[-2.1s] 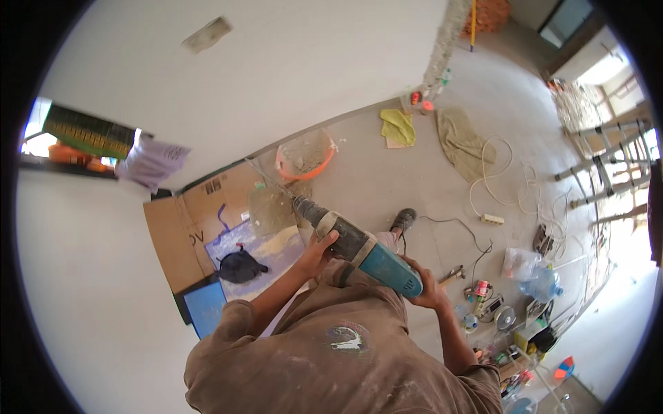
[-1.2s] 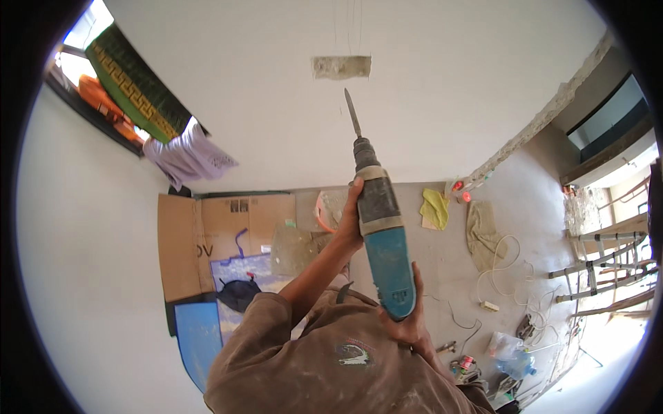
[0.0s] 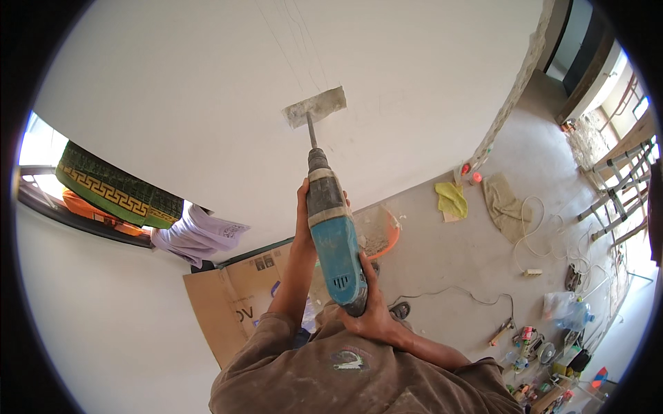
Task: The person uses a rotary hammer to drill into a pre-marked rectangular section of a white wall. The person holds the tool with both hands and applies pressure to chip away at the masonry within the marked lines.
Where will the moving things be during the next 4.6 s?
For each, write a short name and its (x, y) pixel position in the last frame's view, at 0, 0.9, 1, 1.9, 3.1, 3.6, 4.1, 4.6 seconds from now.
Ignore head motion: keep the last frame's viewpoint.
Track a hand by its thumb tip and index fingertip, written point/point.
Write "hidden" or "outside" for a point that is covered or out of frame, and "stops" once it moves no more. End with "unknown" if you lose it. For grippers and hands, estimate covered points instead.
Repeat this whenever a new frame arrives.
blue and black rotary hammer: (329, 215) (342, 207) (339, 207) (362, 226) (342, 232) (349, 225) (355, 228) (356, 210)
left hand: (302, 180)/(336, 185) (310, 161)/(342, 170) (308, 160)/(341, 169) (325, 178)/(354, 186) (313, 175)/(339, 187) (322, 165)/(350, 182) (331, 171)/(351, 185) (327, 151)/(354, 168)
right hand: (343, 307)/(364, 252) (356, 304)/(385, 246) (354, 302)/(382, 244) (377, 321)/(399, 266) (352, 310)/(372, 264) (359, 311)/(385, 259) (366, 302)/(382, 257) (366, 292)/(391, 242)

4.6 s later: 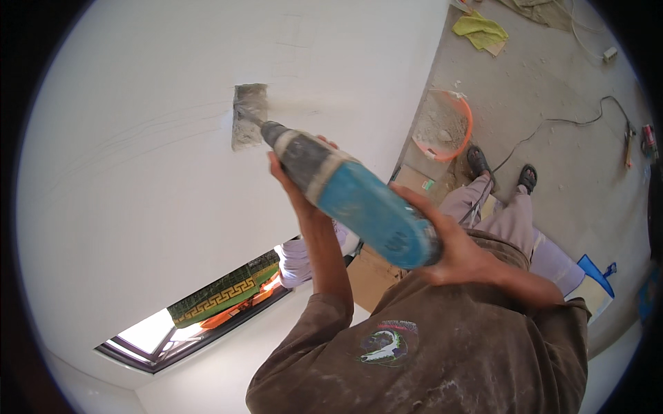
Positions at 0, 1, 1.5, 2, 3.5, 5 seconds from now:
blue and black rotary hammer: (331, 181) (365, 172) (334, 176) (367, 168) (365, 183) (360, 188)
left hand: (266, 156)/(305, 135) (299, 151)/(329, 135) (266, 149)/(310, 132) (297, 144)/(333, 129) (294, 161)/(328, 143) (302, 155)/(335, 141)
right hand: (411, 258)/(394, 183) (427, 229)/(414, 177) (416, 259)/(402, 183) (438, 235)/(428, 174) (433, 247)/(420, 187) (417, 267)/(417, 211)

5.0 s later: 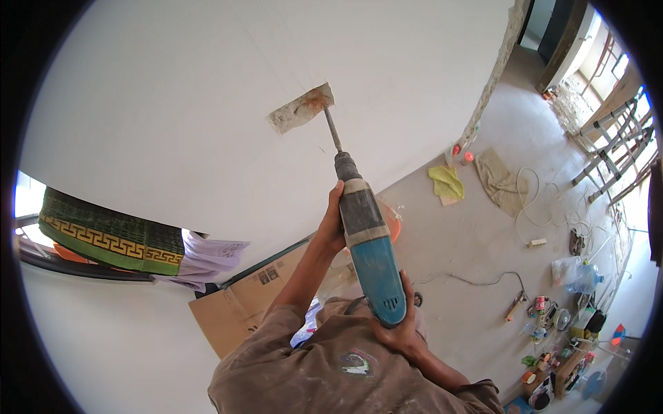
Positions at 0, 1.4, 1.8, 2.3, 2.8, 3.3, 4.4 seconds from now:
blue and black rotary hammer: (368, 234) (352, 229) (391, 268) (380, 316) (414, 318) (436, 318) (286, 266)
left hand: (337, 179)/(366, 191) (312, 178)/(345, 185) (343, 217)/(366, 215) (326, 280)/(346, 266) (374, 285)/(391, 267) (403, 280)/(414, 261) (271, 208)/(297, 225)
right hand: (373, 314)/(405, 270) (371, 317)/(394, 264) (410, 341)/(418, 307) (410, 372)/(405, 358) (430, 377)/(430, 357) (440, 385)/(446, 360) (277, 337)/(306, 310)

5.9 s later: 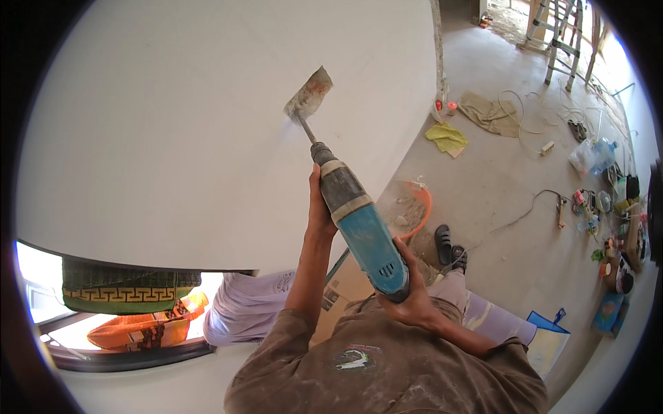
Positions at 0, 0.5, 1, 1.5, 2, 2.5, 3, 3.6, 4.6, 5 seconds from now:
blue and black rotary hammer: (353, 209) (360, 215) (359, 221) (348, 196) (359, 216) (337, 203) (352, 194) (312, 198) (358, 220) (350, 200)
left hand: (313, 166)/(345, 172) (317, 168)/(348, 175) (316, 170)/(345, 175) (309, 151)/(340, 159) (318, 166)/(343, 172) (298, 149)/(328, 158) (310, 150)/(339, 161) (273, 148)/(313, 151) (315, 171)/(341, 177) (308, 156)/(335, 164)
right hand: (380, 290)/(398, 236) (389, 299)/(407, 245) (381, 297)/(400, 249) (377, 281)/(394, 224) (386, 287)/(396, 236) (357, 282)/(376, 224) (379, 280)/(396, 218) (333, 290)/(351, 222) (386, 292)/(398, 240) (380, 275)/(392, 219)

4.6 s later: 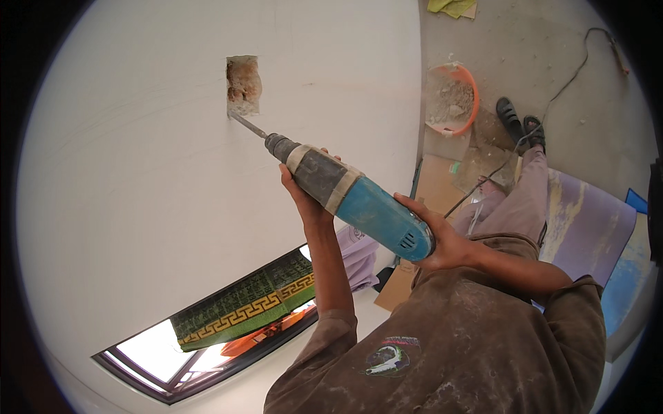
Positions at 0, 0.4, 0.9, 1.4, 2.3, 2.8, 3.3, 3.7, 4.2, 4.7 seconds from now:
blue and black rotary hammer: (343, 191) (323, 176) (325, 175) (324, 190) (316, 187) (314, 177) (345, 144) (335, 143) (315, 184) (339, 173)
left hand: (277, 168)/(312, 149) (265, 156)/(299, 138) (265, 154)/(301, 137) (265, 168)/(300, 147) (266, 167)/(299, 149) (263, 153)/(299, 137) (277, 143)/(309, 120) (269, 145)/(305, 120) (258, 172)/(292, 144) (273, 152)/(309, 136)
right hand: (407, 257)/(397, 194) (388, 244)/(374, 175) (394, 248)/(378, 179) (394, 260)/(372, 191) (381, 263)/(366, 192) (385, 252)/(366, 184) (464, 208)/(414, 123) (447, 205)/(395, 122) (398, 267)/(367, 189) (428, 254)/(405, 174)

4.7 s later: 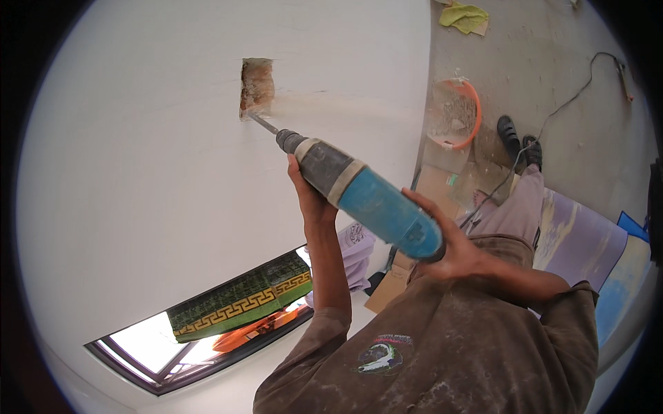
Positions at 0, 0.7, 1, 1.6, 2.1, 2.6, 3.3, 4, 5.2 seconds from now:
blue and black rotary hammer: (347, 184) (357, 158) (352, 159) (304, 174) (321, 174) (354, 137) (349, 128) (351, 117) (371, 124)
left hand: (285, 158)/(319, 146) (296, 138)/(325, 133) (286, 144)/(317, 131) (252, 166)/(289, 134) (271, 156)/(311, 135) (290, 133)/(326, 113) (292, 130)/(322, 112) (299, 126)/(325, 105) (313, 129)/(338, 108)
right hand: (422, 263)/(407, 191) (435, 221)/(411, 160) (442, 226)/(413, 155) (393, 258)/(346, 166) (399, 261)/(373, 178) (475, 206)/(424, 121) (455, 184)/(406, 109) (450, 158)/(399, 91) (459, 166)/(417, 104)

